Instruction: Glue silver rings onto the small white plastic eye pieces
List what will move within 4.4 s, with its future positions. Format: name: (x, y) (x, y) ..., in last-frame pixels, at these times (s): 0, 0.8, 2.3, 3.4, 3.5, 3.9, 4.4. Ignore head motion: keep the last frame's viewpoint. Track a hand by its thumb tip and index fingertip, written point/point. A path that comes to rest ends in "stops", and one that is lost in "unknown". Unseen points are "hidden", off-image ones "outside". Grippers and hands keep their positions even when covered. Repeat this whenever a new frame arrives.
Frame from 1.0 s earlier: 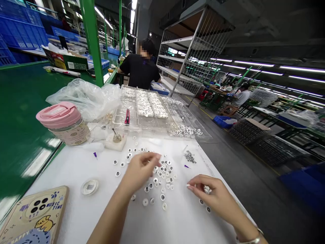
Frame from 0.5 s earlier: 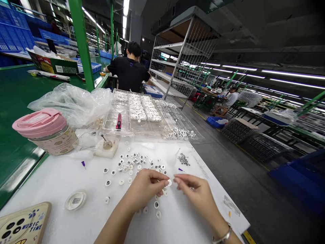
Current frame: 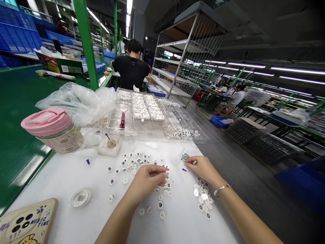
small white plastic eye piece: (167, 174) (168, 169) stops
tiny silver ring: (184, 162) (174, 164) (169, 169) (169, 167) hidden hidden hidden
left hand: (169, 173)/(169, 172) (167, 165)/(169, 169) stops
right hand: (187, 164)/(185, 165) (177, 166)/(173, 165) (173, 176)/(167, 167) (172, 172)/(165, 164) (171, 172)/(165, 166) (171, 172)/(164, 165) (179, 165)/(182, 153)

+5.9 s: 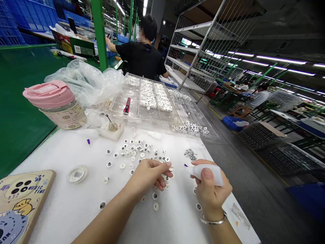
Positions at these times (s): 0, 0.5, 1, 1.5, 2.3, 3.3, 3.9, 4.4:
translucent white glue bottle: (205, 174) (205, 170) (208, 173) (208, 174) (205, 173) (208, 174) (212, 173) (208, 173)
right hand: (203, 169)/(195, 167) (201, 166)/(208, 182) (203, 167)/(210, 186) (204, 168)/(209, 187) (201, 168)/(209, 186) (204, 169)/(207, 186) (211, 168)/(215, 189) (206, 168)/(210, 186)

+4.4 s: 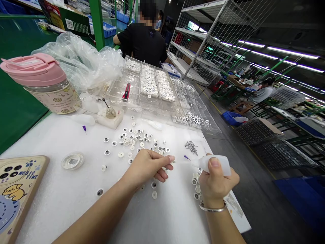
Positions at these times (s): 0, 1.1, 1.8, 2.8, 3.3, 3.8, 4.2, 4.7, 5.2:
translucent white glue bottle: (212, 165) (183, 145) hidden (174, 147) stops
thin metal needle tool: (106, 104) (106, 104) (106, 104) (162, 104) (169, 127) (174, 125) (170, 140) (165, 142) (163, 147)
small white plastic eye piece: (174, 161) (161, 144) (152, 137) (150, 134) (151, 135) (152, 134) (153, 136) (155, 138) (155, 138)
left hand: (176, 156)/(173, 168) (162, 140)/(162, 150) (151, 133)/(154, 142) (149, 129)/(153, 139) (151, 130)/(153, 140) (151, 130)/(153, 139) (153, 130)/(155, 141) (155, 132)/(156, 142) (155, 133)/(158, 141)
right hand: (209, 159)/(211, 178) (177, 143)/(182, 139) (151, 126)/(156, 99) (171, 100)/(173, 97) (179, 126)/(180, 122) (185, 124)/(186, 121) (166, 139)/(159, 134) (160, 140)/(156, 140) (161, 139)/(159, 140)

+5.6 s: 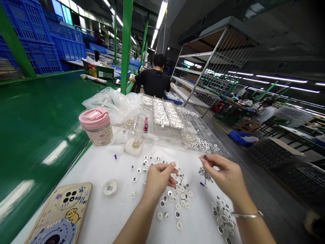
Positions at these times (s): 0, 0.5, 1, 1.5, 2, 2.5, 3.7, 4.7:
thin metal needle tool: (204, 172) (247, 181) (255, 187) (225, 156) (143, 134) (139, 134) (134, 139) (134, 139)
left hand: (176, 162)/(177, 170) (175, 162)/(174, 169) (174, 161)/(173, 168) (172, 161)/(172, 169) (169, 162)/(170, 174) (165, 163)/(167, 170) (163, 170)/(162, 172) (163, 161)/(160, 168)
right hand: (204, 163)/(202, 161) (238, 168)/(240, 170) (241, 171)/(238, 170) (232, 156)/(228, 153) (146, 127)/(144, 129) (140, 125)/(139, 128) (201, 181)/(190, 170) (209, 177)/(205, 167)

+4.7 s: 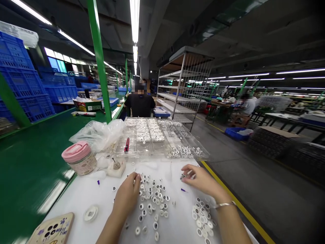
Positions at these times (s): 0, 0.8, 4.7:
right hand: (183, 181)/(182, 172) (194, 230)/(197, 197) (180, 158)/(187, 167)

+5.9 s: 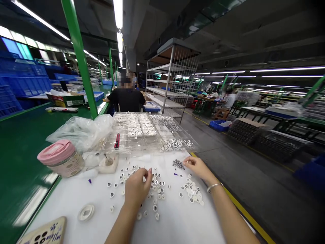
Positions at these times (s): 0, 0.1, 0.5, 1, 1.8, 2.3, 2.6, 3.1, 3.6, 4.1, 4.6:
left hand: (151, 172)/(147, 180) (151, 172)/(147, 180) (150, 172)/(147, 180) (146, 170)/(149, 171) (173, 201)/(159, 174) (172, 196)/(158, 177) (175, 192)/(157, 174) (171, 187)/(172, 186) (163, 179)/(167, 175) (162, 176)/(165, 174) (163, 173)/(165, 175)
right hand: (182, 161)/(183, 163) (181, 169)/(181, 167) (183, 178)/(180, 175) (179, 174)/(178, 170) (179, 190)/(171, 186) (185, 185)/(179, 183) (183, 184)/(178, 181) (172, 183)/(172, 181) (178, 165)/(176, 163) (181, 176)/(180, 175) (177, 167)/(175, 166)

